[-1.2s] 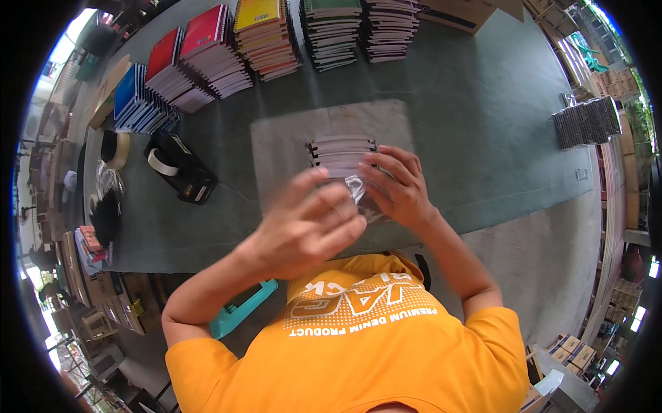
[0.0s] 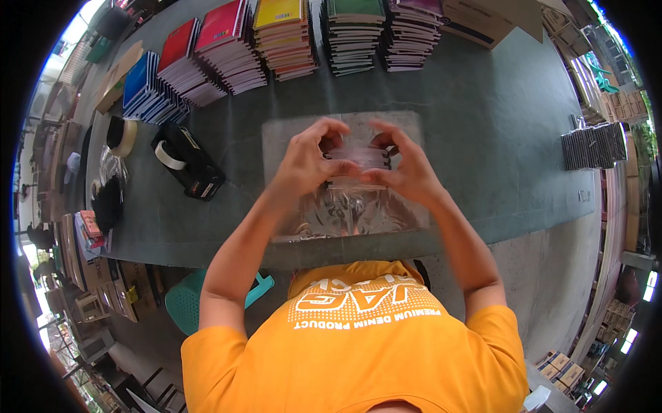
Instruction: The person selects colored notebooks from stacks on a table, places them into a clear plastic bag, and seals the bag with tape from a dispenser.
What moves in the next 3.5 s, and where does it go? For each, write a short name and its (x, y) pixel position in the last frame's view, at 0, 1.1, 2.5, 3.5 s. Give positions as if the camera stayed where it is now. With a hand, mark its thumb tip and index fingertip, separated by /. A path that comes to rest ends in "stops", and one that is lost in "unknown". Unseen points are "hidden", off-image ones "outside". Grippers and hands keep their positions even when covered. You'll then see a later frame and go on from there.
strip of clear tape: hidden hidden (336, 208) (340, 127)
left hand: (350, 171)/(343, 137) (178, 166)/(181, 176) (341, 212)/(334, 218) (328, 135)/(349, 147)
right hand: (363, 172)/(367, 140) (370, 187)/(357, 184) (355, 167)/(350, 126) (368, 137)/(355, 142)

